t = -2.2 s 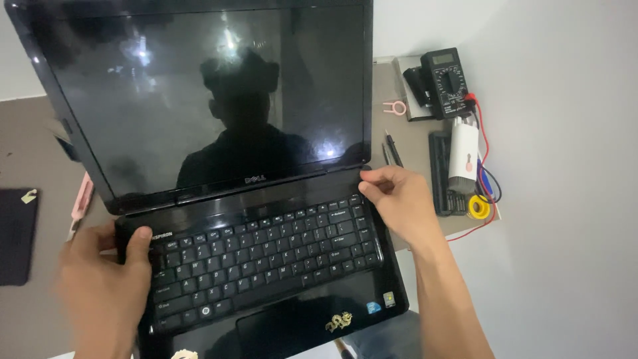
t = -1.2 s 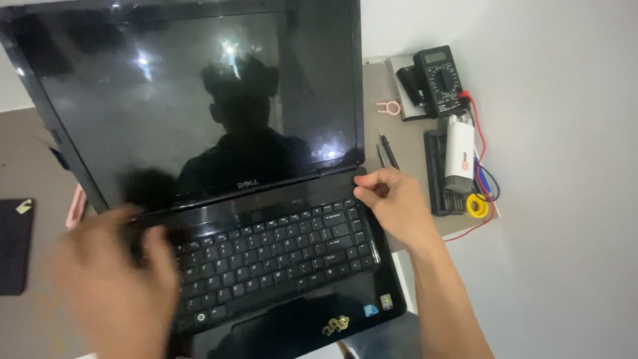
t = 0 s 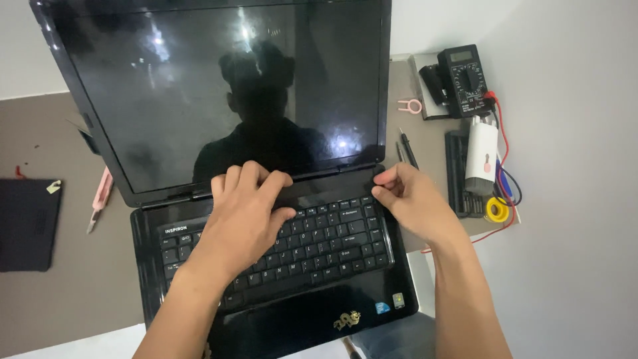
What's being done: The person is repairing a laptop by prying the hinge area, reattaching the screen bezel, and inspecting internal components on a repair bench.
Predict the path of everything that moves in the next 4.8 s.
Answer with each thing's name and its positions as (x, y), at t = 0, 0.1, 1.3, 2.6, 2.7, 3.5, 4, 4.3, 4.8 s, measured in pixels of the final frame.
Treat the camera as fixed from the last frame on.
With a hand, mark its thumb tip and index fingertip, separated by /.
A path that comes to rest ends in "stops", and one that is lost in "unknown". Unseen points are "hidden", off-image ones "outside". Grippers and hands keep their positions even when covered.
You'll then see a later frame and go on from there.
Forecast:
long black plastic hinge cover strip: (281, 197) (282, 198) (268, 196) (272, 203) (270, 202) stops
left hand: (289, 214)/(289, 187) (290, 214)/(288, 188) (295, 228)/(284, 197) (240, 223)/(197, 195) (235, 226)/(185, 199) (225, 229)/(189, 200) (59, 96)/(64, 111) (83, 78)/(94, 102) (76, 104)/(75, 133)
right hand: (378, 190)/(379, 186) (376, 190)/(379, 186) (356, 165)/(388, 163) (345, 171)/(384, 165) (349, 171)/(385, 165) (351, 166)/(384, 164) (353, 170)/(381, 163) stops

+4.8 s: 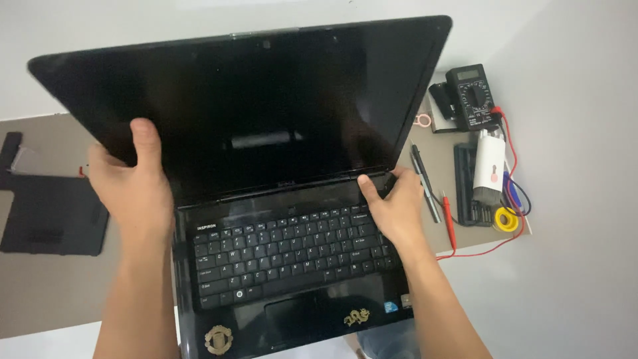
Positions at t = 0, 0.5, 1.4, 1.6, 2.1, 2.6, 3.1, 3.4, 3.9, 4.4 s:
black Dell laptop: (286, 187) (286, 184) (279, 188) (279, 190) (281, 188) (282, 190) (282, 189) (283, 187) (277, 202) (274, 207)
long black plastic hinge cover strip: (286, 203) (286, 202) (283, 204) (279, 210) (283, 207) (283, 209) (281, 209) (283, 207) (277, 224) (277, 227)
left hand: (142, 120)/(136, 142) (145, 104)/(143, 136) (154, 107)/(117, 125) (215, 206)/(208, 190) (282, 243)/(247, 207) (278, 238)/(239, 206) (265, 237)/(226, 206) (156, 177)/(156, 180) (138, 204)/(165, 225) (139, 224)/(169, 259)
right hand: (362, 178)/(388, 172) (360, 174)/(383, 169) (356, 189)/(373, 181) (336, 208)/(337, 189) (343, 211)/(339, 187) (341, 218)/(355, 185) (339, 223)/(350, 186) (337, 224)/(351, 187) (335, 231)/(344, 191) (338, 229)/(340, 187)

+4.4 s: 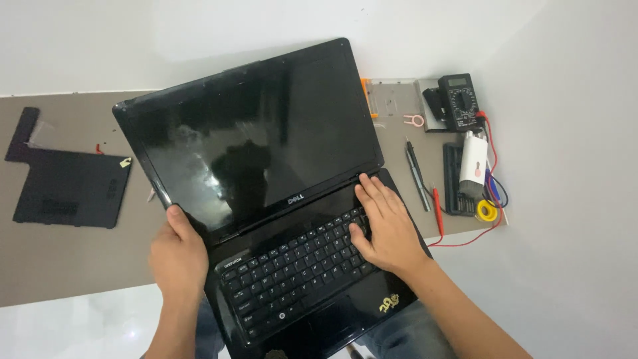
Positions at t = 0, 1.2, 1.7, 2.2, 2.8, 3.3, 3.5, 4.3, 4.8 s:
left hand: (170, 211)/(193, 247) (188, 226)/(190, 242) (181, 222)/(189, 233) (226, 229)/(206, 214) (302, 248)/(290, 225) stops
right hand: (352, 224)/(356, 186) (368, 178)/(385, 172) (357, 192)/(384, 177) (353, 183)/(385, 177) (352, 186)/(384, 178) (351, 184)/(377, 181) (351, 185)/(374, 184) (355, 205)/(357, 177) (347, 227)/(351, 189)

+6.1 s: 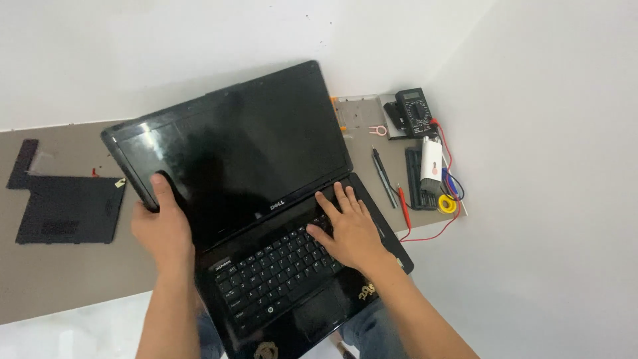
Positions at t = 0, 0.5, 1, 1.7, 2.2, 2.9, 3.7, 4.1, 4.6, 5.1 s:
black Dell laptop: (277, 206) (274, 207) (274, 216) (269, 210) (269, 209) (269, 208) (270, 209) (269, 209) (270, 210) (264, 216)
left hand: (154, 176)/(166, 199) (93, 234)/(108, 208) (109, 242)/(113, 212) (102, 207)/(141, 238) (108, 196)/(151, 232) (127, 206)/(154, 235) (304, 277)/(277, 228) (307, 276)/(275, 227) (307, 275)/(275, 228) (307, 279)/(273, 233)
right hand: (306, 226)/(317, 193) (307, 223)/(312, 190) (304, 229)/(313, 191) (309, 216)/(322, 181) (311, 217)/(322, 182) (335, 198)/(353, 182) (338, 193)/(352, 182) (322, 196)/(332, 174) (324, 199)/(319, 177) (322, 207)/(317, 183)

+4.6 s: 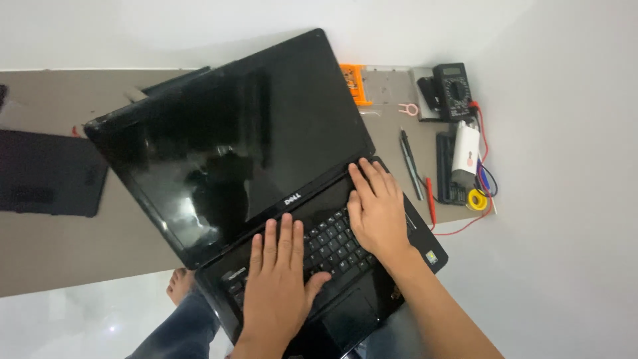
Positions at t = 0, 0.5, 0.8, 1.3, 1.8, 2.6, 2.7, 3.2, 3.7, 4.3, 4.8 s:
long black plastic hinge cover strip: (298, 216) (289, 221) (298, 220) (308, 220) (308, 225) (349, 237) stops
left hand: (329, 276)/(298, 223) (330, 280)/(295, 229) (326, 272)/(296, 227) (246, 284)/(199, 284) (221, 284)/(219, 298) (220, 259)/(192, 264) (224, 257)/(193, 263) (232, 264)/(219, 266) (232, 261)/(220, 266) (237, 261)/(226, 264) (232, 256)/(234, 248)
right hand: (354, 193)/(351, 167) (350, 201)/(346, 172) (342, 202)/(350, 169) (364, 165)/(375, 164) (380, 142)/(388, 172) (421, 147)/(410, 181) (418, 148)/(407, 182) (416, 144)/(407, 180) (421, 144)/(410, 179) (417, 144)/(406, 177) (415, 144)/(405, 175)

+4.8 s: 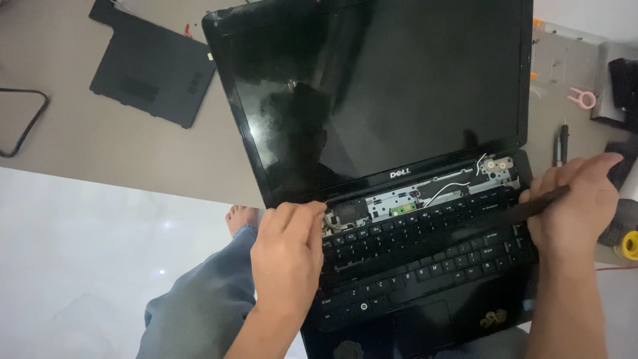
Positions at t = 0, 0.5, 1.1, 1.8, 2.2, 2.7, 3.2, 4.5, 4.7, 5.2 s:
long black plastic hinge cover strip: (447, 239) (446, 246) (450, 251) (418, 222) (401, 232) (387, 282) (387, 289) (384, 202) (393, 197) (397, 201)
left hand: (317, 216)/(322, 208) (318, 227)/(319, 209) (318, 231)/(322, 202) (309, 236)/(307, 220) (289, 247)/(296, 244) (288, 250)/(293, 248) (291, 250)/(297, 252) (264, 209)/(269, 223) (275, 212)/(277, 223) (305, 224)/(291, 220)
right hand: (608, 148)/(568, 187) (609, 152)/(570, 190) (614, 145)/(567, 191) (574, 133)/(534, 159) (520, 158)/(500, 160) (496, 167)/(481, 160) (490, 181)/(481, 154) (567, 159)/(526, 165) (542, 159)/(520, 164) (508, 168)/(515, 166)

